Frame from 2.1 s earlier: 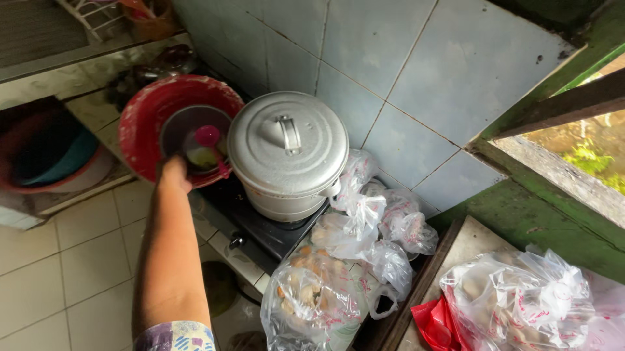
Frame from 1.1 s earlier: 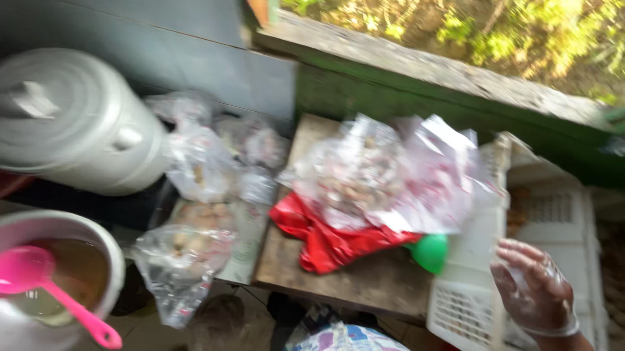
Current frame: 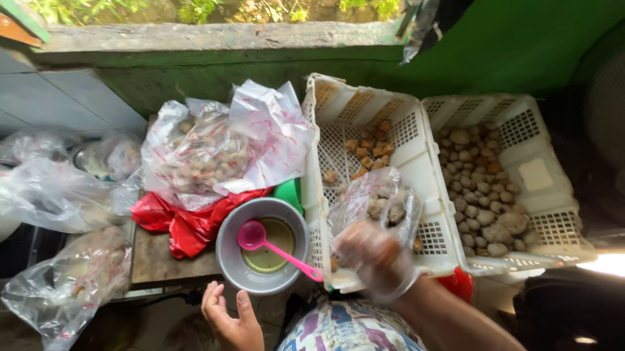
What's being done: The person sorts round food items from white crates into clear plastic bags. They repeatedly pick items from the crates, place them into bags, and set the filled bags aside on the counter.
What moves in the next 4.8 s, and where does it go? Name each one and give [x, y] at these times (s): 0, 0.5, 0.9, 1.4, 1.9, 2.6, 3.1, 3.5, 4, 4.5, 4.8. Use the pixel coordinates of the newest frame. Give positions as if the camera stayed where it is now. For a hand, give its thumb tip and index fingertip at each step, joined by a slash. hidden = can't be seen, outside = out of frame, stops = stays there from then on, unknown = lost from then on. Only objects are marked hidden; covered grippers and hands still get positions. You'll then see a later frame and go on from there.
pink plastic ladle: [266, 245] [266, 245] [266, 245] [266, 245] [266, 245] [240, 239] [250, 242] stops
clear bag of grey meatballs: [379, 210] [390, 221] [380, 229] [377, 244] [377, 274] [366, 277] [372, 280] [371, 268] [383, 249] [396, 237] [385, 238]
left hand: [245, 288]/[224, 283] [341, 232]/[337, 200] [324, 237]/[319, 240] [313, 251]/[315, 248] [381, 271]/[374, 254] [382, 270]/[375, 245] [383, 268]/[377, 241] [383, 256]/[374, 238] [360, 240]/[362, 225] [337, 251]/[332, 226] [351, 260]/[345, 232]
right hand: [334, 252]/[332, 241] [427, 230]/[422, 229] [375, 239]/[371, 239] [421, 259]/[421, 237] [292, 257]/[281, 240] [286, 226]/[265, 228] [275, 248]/[271, 250] [269, 238]/[271, 238] [369, 250]/[366, 249] [351, 250]/[339, 236] [348, 224]/[338, 209]

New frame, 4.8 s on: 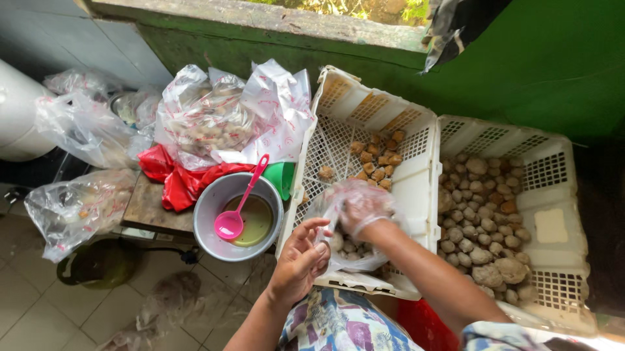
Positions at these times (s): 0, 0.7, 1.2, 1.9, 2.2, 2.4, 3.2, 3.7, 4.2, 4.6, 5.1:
clear bag of grey meatballs: [350, 232] [350, 250] [352, 250] [359, 235] [361, 238] [351, 234] [357, 230] [367, 239] [361, 232] [361, 229] [369, 229]
left hand: [321, 249]/[324, 221] [355, 274]/[370, 269] [357, 266]/[374, 261] [333, 254]/[334, 219] [329, 258]/[328, 219] [332, 259]/[334, 221] [336, 259]/[343, 230] [339, 262]/[349, 234] [330, 258]/[336, 224] [332, 259]/[337, 230] [364, 269]/[357, 231]
right hand: [336, 218]/[333, 201] [266, 220]/[262, 220] [267, 219]/[268, 217] [348, 240]/[344, 229] [382, 257]/[365, 238] [351, 217]/[346, 198] [340, 220]/[342, 196] [390, 232]/[369, 214] [344, 254]/[337, 224] [328, 229]/[335, 213] [357, 272]/[358, 257]

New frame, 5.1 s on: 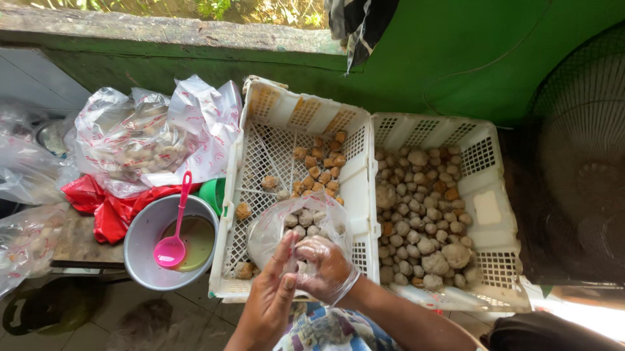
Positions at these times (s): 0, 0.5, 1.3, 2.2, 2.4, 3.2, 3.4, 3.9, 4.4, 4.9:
clear bag of grey meatballs: [301, 232] [275, 240] [287, 242] [295, 238] [288, 236] [299, 236] [301, 233] [299, 233] stops
left hand: [292, 275]/[288, 236] [326, 255]/[309, 225] [304, 282]/[307, 276] [295, 269]/[287, 269] [293, 266]/[289, 258] [295, 274]/[300, 261] [299, 273]/[303, 262] [292, 251]/[293, 243] [294, 249]/[298, 242] [294, 252]/[292, 248]
right hand: [293, 277]/[296, 261] [336, 254]/[332, 253] [330, 245]/[325, 237] [307, 257]/[311, 249] [302, 248]/[309, 241] [304, 248]/[309, 243] [303, 247]/[308, 245] [299, 251]/[301, 242] [303, 249]/[305, 240] [303, 250]/[305, 235]

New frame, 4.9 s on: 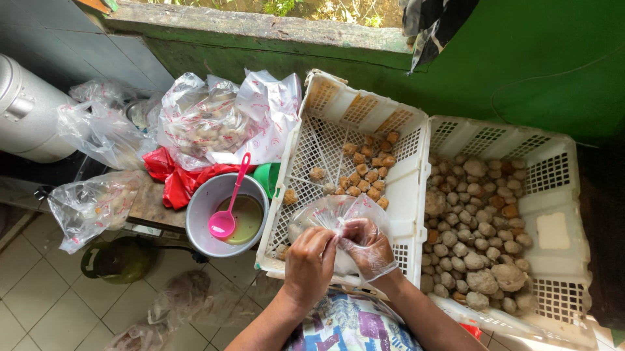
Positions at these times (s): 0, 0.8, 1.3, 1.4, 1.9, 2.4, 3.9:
clear bag of grey meatballs: [338, 222] [348, 235] [358, 235] [358, 236] [340, 233] [335, 229] [238, 315]
left hand: [334, 241]/[333, 237] [318, 252]/[320, 252] [341, 261]/[340, 237] [341, 259]/[348, 230] [360, 269]/[367, 245] [335, 195]/[342, 218] [220, 309]/[233, 312]
right hand: [341, 242]/[345, 228] [379, 244]/[391, 235] [448, 257]/[452, 251] [441, 259]/[446, 252] [368, 264]/[366, 253] [393, 248]/[395, 235] unknown

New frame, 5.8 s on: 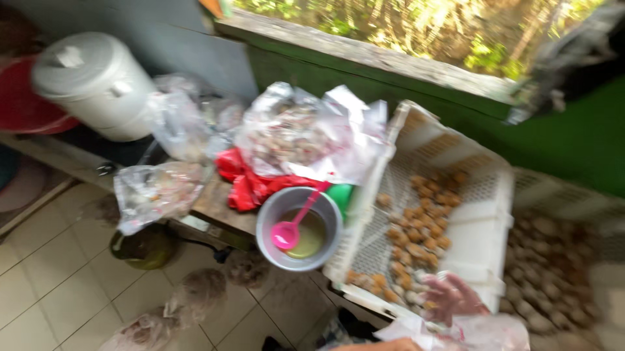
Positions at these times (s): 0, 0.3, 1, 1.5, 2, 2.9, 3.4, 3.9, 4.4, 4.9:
empty translucent plastic bag: [454, 333] outside outside outside [407, 321] [326, 201] [361, 200] [378, 200] [382, 201] [379, 193]
left hand: outside outside outside/[420, 349] [333, 315]/[343, 283] [342, 314]/[332, 271] [291, 215]/[286, 206] [336, 211]/[339, 201] [357, 214]/[358, 202] [362, 215]/[363, 203] [357, 213]/[360, 200]
right hand: [502, 322]/[446, 285] outside/[498, 328] outside outside [518, 326]/[526, 312] [544, 263]/[548, 250] [436, 319]/[426, 311] [413, 276]/[403, 257] [371, 291]/[359, 287] [405, 229]/[403, 214]

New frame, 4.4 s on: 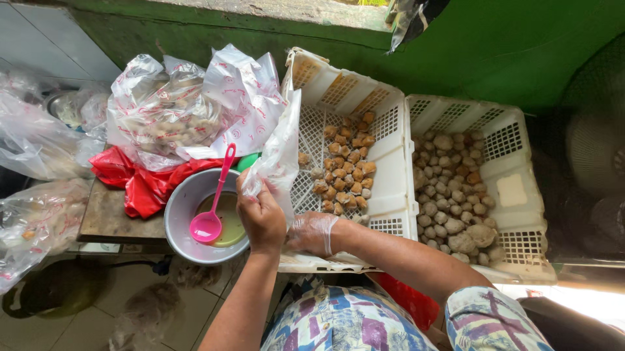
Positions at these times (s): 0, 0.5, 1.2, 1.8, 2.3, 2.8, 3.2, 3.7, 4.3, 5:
empty translucent plastic bag: [276, 158] [271, 151] [270, 158] [273, 157] [268, 168] [263, 172] [305, 161] [286, 175] [303, 159] [297, 154]
large red-printed bag of food: [164, 110] [164, 110] [164, 110] [164, 110] [164, 110] [164, 110] [164, 110] [156, 118] [149, 113] [192, 105]
left hand: [259, 179]/[258, 166] [255, 178]/[254, 164] [250, 180]/[251, 167] [253, 182]/[254, 170] [247, 191]/[251, 183] [241, 200]/[244, 190] [288, 200]/[286, 185] [314, 202]/[307, 191] [314, 198]/[310, 190] [273, 206]/[274, 192]
right hand: [298, 248]/[287, 249] [318, 179]/[313, 166] [360, 173]/[350, 168] [318, 176]/[313, 168] [353, 210]/[340, 211] [385, 161]/[383, 156] [381, 133]/[385, 128] [176, 95]/[168, 96] [175, 93]/[166, 85] [498, 212]/[498, 207]

